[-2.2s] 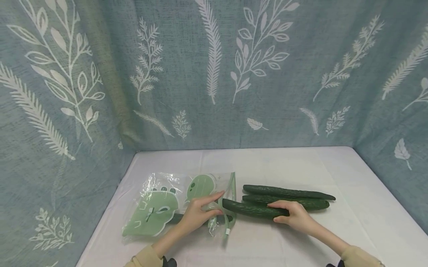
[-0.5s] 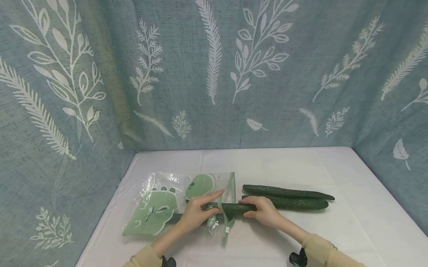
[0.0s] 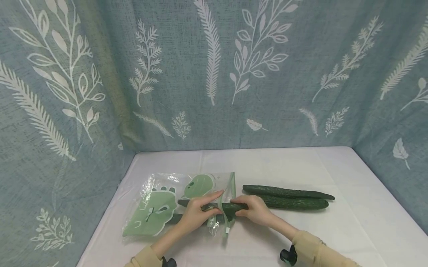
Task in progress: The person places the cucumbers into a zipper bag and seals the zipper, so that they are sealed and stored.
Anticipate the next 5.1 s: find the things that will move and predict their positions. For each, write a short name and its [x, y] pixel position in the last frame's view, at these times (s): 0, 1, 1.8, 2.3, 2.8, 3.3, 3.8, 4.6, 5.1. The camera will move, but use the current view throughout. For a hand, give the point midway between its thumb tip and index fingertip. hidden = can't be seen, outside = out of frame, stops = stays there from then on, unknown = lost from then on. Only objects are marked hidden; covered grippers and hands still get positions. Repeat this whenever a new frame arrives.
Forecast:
dark green cucumber: [213, 207] [198, 208] hidden hidden [194, 207] [195, 206] stops
right hand: [224, 204] [207, 204] unknown

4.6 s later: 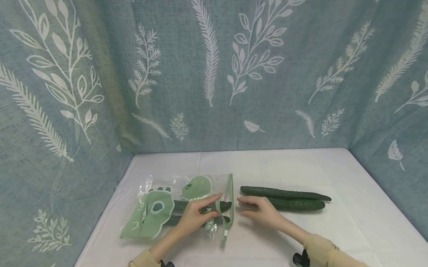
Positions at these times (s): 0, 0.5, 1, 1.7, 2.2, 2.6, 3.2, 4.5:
right hand: [230, 203] [244, 202] [254, 203] [267, 202] [275, 202] [284, 199] [289, 201] [288, 205]

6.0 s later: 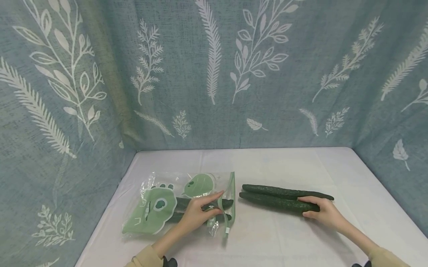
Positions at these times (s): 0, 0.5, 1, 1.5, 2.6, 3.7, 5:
dark green cucumber: [280, 203] [279, 198] [273, 200] [264, 199] [249, 200] [230, 200] [208, 198]
right hand: [288, 203] [287, 199] [281, 200] [273, 199] [259, 200] [241, 199] [222, 193]

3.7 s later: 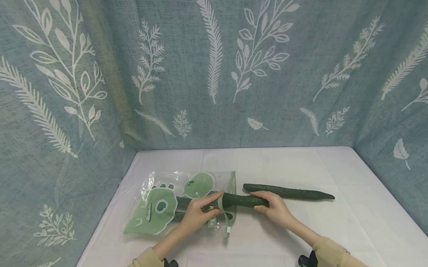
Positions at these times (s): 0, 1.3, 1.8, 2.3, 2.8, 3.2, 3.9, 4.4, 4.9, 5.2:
dark green cucumber: [231, 200] [209, 197] [203, 196] [199, 195] [196, 194] stops
right hand: [242, 198] [223, 193] [217, 193] [211, 191] [204, 187] [200, 187] [201, 186] [200, 187] [205, 187] [208, 188]

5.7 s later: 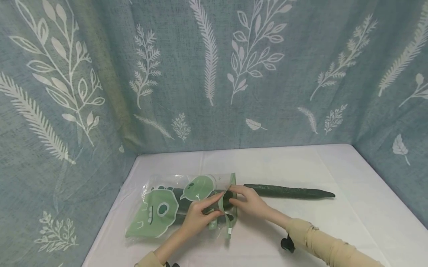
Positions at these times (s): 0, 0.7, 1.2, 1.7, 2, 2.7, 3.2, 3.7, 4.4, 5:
right hand: [218, 193] [236, 197] [256, 192] [282, 184] [292, 183] [292, 190] stops

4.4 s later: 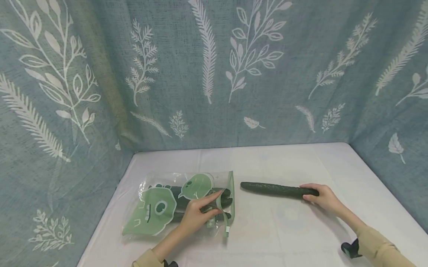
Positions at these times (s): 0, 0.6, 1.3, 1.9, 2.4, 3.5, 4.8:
dark green cucumber: [285, 191] [282, 192] [272, 194] [258, 192] [248, 191] [217, 187] [191, 182]
right hand: [290, 189] [288, 190] [279, 192] [265, 191] [257, 189] [227, 185] [203, 180]

